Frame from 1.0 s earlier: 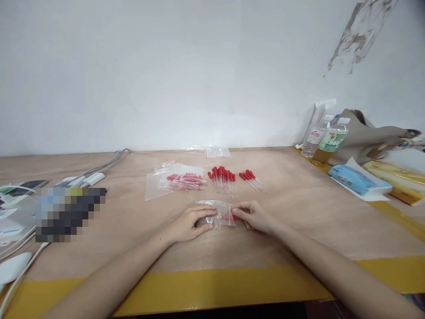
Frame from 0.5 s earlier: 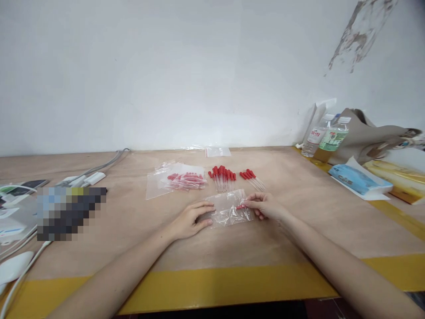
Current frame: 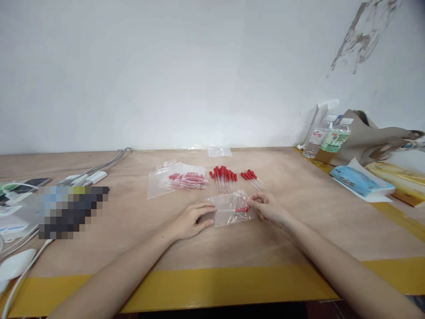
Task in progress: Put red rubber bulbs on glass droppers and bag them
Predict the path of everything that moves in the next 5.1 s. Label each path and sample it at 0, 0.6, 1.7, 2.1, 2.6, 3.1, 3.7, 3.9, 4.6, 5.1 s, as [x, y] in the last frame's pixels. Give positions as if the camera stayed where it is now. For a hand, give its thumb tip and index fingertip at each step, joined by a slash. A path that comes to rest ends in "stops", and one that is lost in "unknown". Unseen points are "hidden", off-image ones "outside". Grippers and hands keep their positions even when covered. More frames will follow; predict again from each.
glass dropper with red bulb: [258, 180] [258, 180] [254, 180] [262, 188] [245, 199] [226, 209] stops
glass dropper with red bulb: [250, 182] [250, 182] [250, 182] [250, 182] [250, 182] [250, 182] [250, 182] [249, 181] [256, 192] [229, 207]
left hand: [213, 222]/[219, 210] [213, 222]/[219, 211] [212, 220]/[219, 214] [212, 222]/[218, 213] [212, 222]/[217, 202] [213, 222]/[217, 202] [211, 219]/[210, 216] [211, 218]/[211, 216] [212, 219]/[217, 208] [212, 220]/[217, 202]
right hand: [245, 200]/[251, 202] [244, 218]/[241, 208] [244, 179]/[246, 181] [259, 183]/[268, 175] [250, 201]/[250, 197] [240, 207]/[237, 207] [249, 179]/[250, 179] [248, 180]/[247, 179] [254, 190]/[261, 187] [242, 205]/[238, 206]

